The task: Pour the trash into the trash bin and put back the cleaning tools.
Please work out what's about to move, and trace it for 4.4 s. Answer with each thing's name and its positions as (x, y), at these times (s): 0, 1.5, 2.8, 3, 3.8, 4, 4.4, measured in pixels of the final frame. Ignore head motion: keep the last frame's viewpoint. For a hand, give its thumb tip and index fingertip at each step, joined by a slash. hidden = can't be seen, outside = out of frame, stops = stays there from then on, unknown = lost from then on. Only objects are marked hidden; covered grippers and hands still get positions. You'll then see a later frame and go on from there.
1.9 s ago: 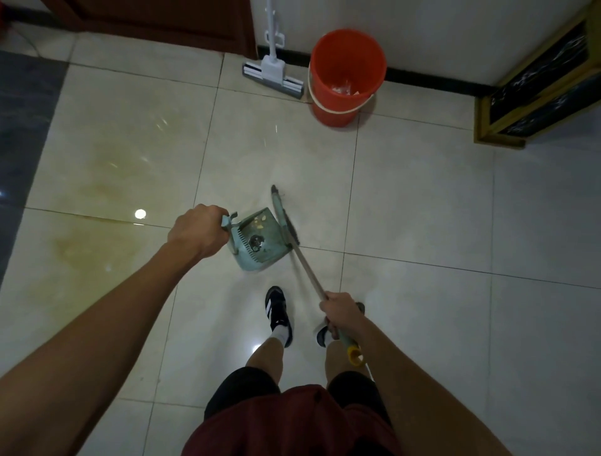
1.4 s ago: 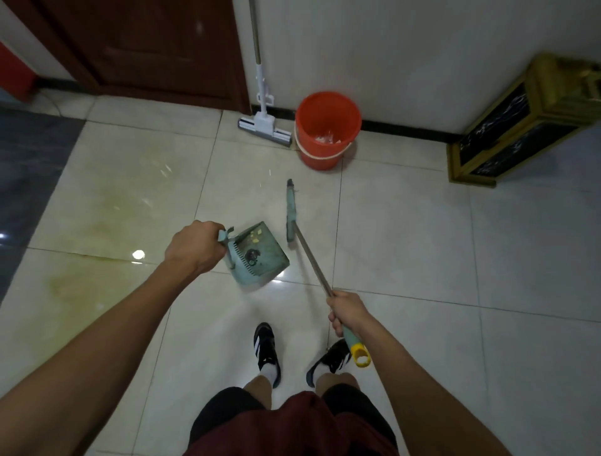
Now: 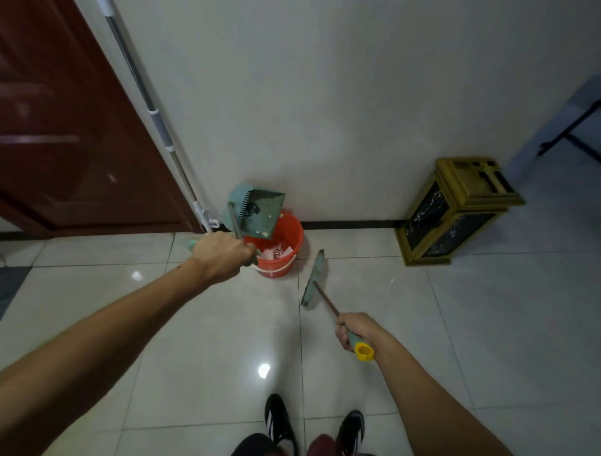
green long-handled dustpan: (255, 212) (288, 215) (343, 237) (341, 235) (342, 226) stops
green broom with yellow cap: (330, 303) (369, 296) (401, 226) (394, 213) (370, 177) (365, 177) (364, 176)
left hand: (238, 253)/(246, 250) (320, 250)/(317, 245) (355, 209)/(353, 210) (353, 204)/(353, 204) (361, 197)/(361, 194) (358, 200)/(359, 194) (352, 205)/(365, 196)
right hand: (339, 329)/(338, 327) (384, 318)/(384, 319) (417, 235)/(412, 238) (410, 217)/(404, 224) (368, 176)/(369, 185) (365, 175)/(366, 186) (364, 174)/(366, 187)

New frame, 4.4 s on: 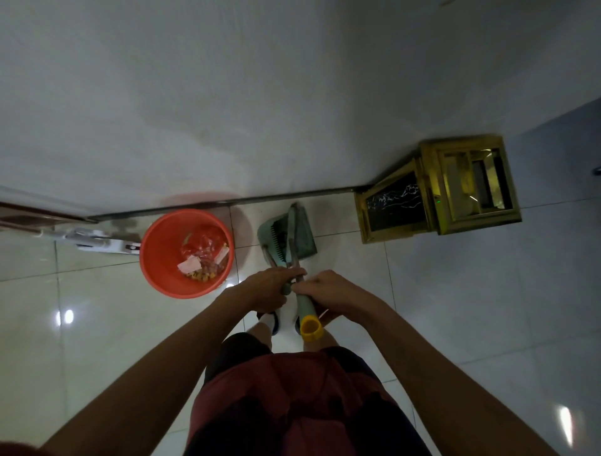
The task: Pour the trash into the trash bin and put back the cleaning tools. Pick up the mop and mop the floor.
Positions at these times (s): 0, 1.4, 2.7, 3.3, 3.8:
green broom with yellow cap: (297, 266) (286, 256) (194, 320) stops
left hand: (281, 297)/(303, 268) (290, 273)/(286, 261) (199, 404)/(196, 381) outside outside
right hand: (293, 285)/(298, 298) (340, 261)/(337, 254) (263, 370)/(259, 344) (92, 390)/(93, 368) outside

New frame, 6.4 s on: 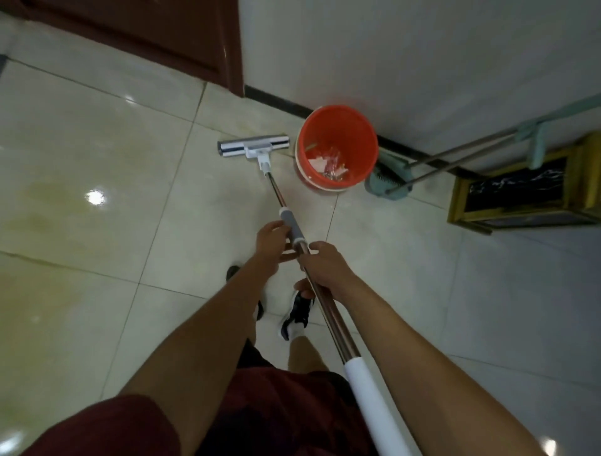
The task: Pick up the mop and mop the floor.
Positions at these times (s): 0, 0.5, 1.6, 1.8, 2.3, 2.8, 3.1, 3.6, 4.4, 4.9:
white sponge mop: (293, 228) (297, 231) (153, 366) (117, 431) outside outside outside outside outside outside
left hand: (289, 228)/(289, 227) (307, 229)/(300, 229) (149, 369)/(151, 374) (113, 436)/(112, 441) outside outside outside outside outside outside
right hand: (301, 263)/(301, 260) (317, 275)/(317, 270) (190, 410)/(182, 401) outside outside outside outside outside outside outside

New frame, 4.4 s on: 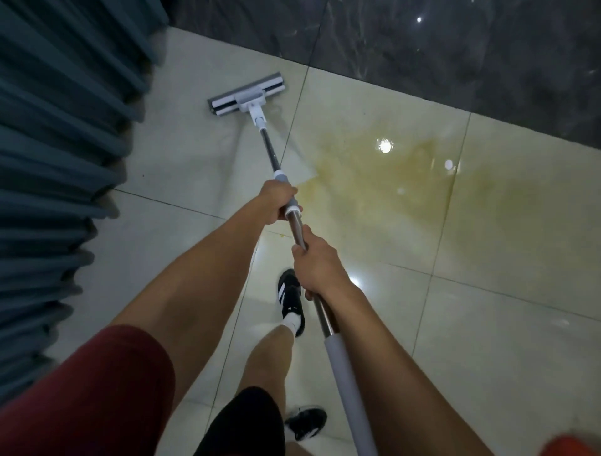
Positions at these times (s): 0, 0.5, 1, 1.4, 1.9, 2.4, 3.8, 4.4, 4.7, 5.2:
white sponge mop: (287, 193) (339, 349) (368, 366) (366, 247) (376, 137) (389, 247) (451, 217) (458, 230) (443, 325) (434, 397)
left hand: (296, 191)/(291, 192) (344, 333)/(338, 326) (370, 353)/(367, 349) (368, 245)/(365, 245) (376, 137)/(377, 143) (385, 246)/(390, 253) (447, 222)/(442, 219) (451, 234)/(443, 231) (436, 325)/(435, 323) (426, 389)/(426, 391)
right hand: (298, 244)/(298, 228) (345, 438)/(346, 407) (373, 452)/(378, 416) (369, 302)/(376, 278) (379, 175)/(376, 163) (384, 302)/(385, 279) (445, 256)/(442, 249) (451, 272)/(451, 258) (424, 378)/(428, 358) outside/(417, 435)

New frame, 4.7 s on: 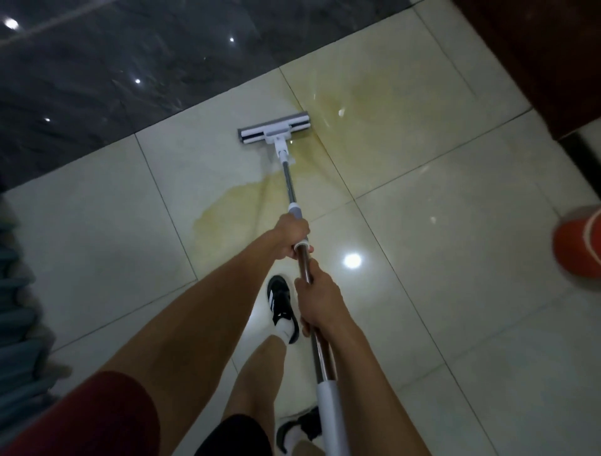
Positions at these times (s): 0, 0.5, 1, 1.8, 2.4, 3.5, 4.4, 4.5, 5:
white sponge mop: (299, 226) (335, 284) (311, 178) (305, 69) (324, 218) (366, 121) outside outside (476, 58)
left hand: (307, 230)/(306, 230) (340, 284)/(340, 285) (318, 187)/(316, 188) (313, 80)/(310, 85) (332, 230)/(330, 232) (371, 137)/(362, 137) (463, 7)/(457, 16) (462, 12)/(458, 17) (475, 75)/(463, 80)
right hand: (299, 276)/(302, 260) (338, 346)/(338, 325) (307, 217)/(312, 205) (303, 93)/(302, 94) (309, 265)/(312, 253) (360, 148)/(361, 141) (485, 11)/(477, 11) (486, 15)/(478, 13) (498, 83)/(489, 80)

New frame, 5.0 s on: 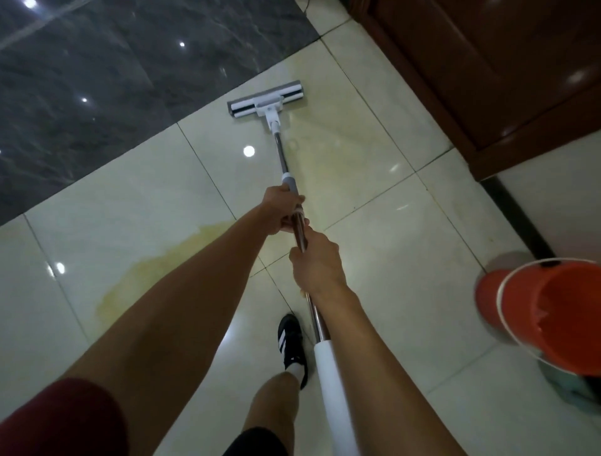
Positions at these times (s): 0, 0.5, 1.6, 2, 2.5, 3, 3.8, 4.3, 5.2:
white sponge mop: (293, 195) (343, 312) (377, 191) (360, 72) (396, 101) (478, 260) (496, 214) (476, 199) (449, 445)
left hand: (305, 202)/(299, 202) (347, 309)/(346, 312) (378, 196)/(377, 202) (365, 82)/(359, 88) (398, 110)/(392, 119) (473, 264)/(465, 266) (488, 222)/(485, 222) (474, 210)/(467, 209) (444, 436)/(434, 425)
right hand: (298, 247)/(298, 231) (354, 390)/(350, 372) (389, 241)/(385, 233) (370, 102)/(366, 100) (409, 136)/(405, 130) (498, 323)/(489, 302) (519, 260)/(511, 249) (491, 250)/(490, 234) outside

